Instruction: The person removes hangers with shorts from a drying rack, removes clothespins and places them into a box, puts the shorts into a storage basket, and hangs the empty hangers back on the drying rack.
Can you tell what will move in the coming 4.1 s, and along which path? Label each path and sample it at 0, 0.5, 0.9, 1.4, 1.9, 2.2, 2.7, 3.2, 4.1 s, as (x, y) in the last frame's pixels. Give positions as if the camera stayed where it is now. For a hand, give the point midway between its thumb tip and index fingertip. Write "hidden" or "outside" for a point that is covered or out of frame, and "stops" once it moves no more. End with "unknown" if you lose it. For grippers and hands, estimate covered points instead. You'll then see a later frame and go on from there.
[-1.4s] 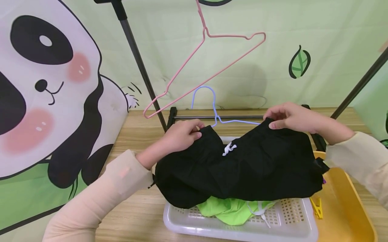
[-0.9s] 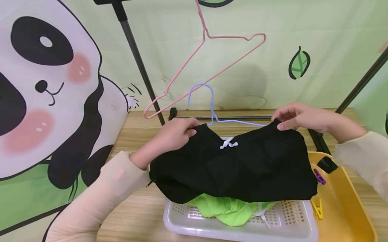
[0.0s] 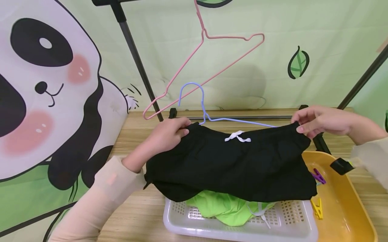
black shorts with white drawstring: (232, 167) (232, 167) (231, 169) (230, 172) (231, 177) (232, 179) stops
blue wire hanger: (209, 125) (209, 125) (208, 126) (204, 125) (211, 133) (214, 137) (215, 139) (216, 140) (218, 141)
left hand: (188, 128) (189, 128) (187, 129) (184, 129) (190, 135) (190, 137) (193, 141) stops
right hand: (285, 129) (290, 134) (289, 141) (281, 154) (278, 159) (274, 153) (268, 127) (250, 125) (247, 131)

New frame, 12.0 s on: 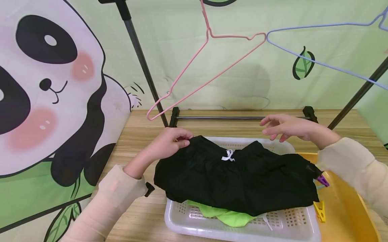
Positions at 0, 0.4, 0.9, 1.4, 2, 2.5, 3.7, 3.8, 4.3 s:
black shorts with white drawstring: (235, 179) (235, 179) (234, 179) (234, 179) (234, 179) (234, 174) (242, 139) (243, 134) (244, 131)
right hand: (254, 128) (248, 134) (248, 138) (250, 145) (245, 142) (247, 133) (262, 92) (262, 87) (259, 70)

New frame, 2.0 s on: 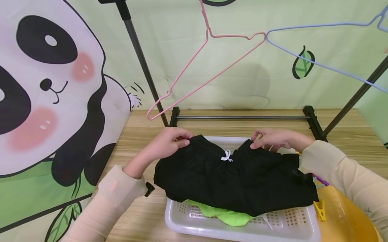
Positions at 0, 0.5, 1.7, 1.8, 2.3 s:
black shorts with white drawstring: (234, 178) (233, 173) (242, 138) (243, 134) (243, 130)
left hand: (189, 139) (191, 135) (211, 109) (214, 106) (218, 95)
right hand: (245, 142) (247, 133) (261, 92) (261, 87) (259, 69)

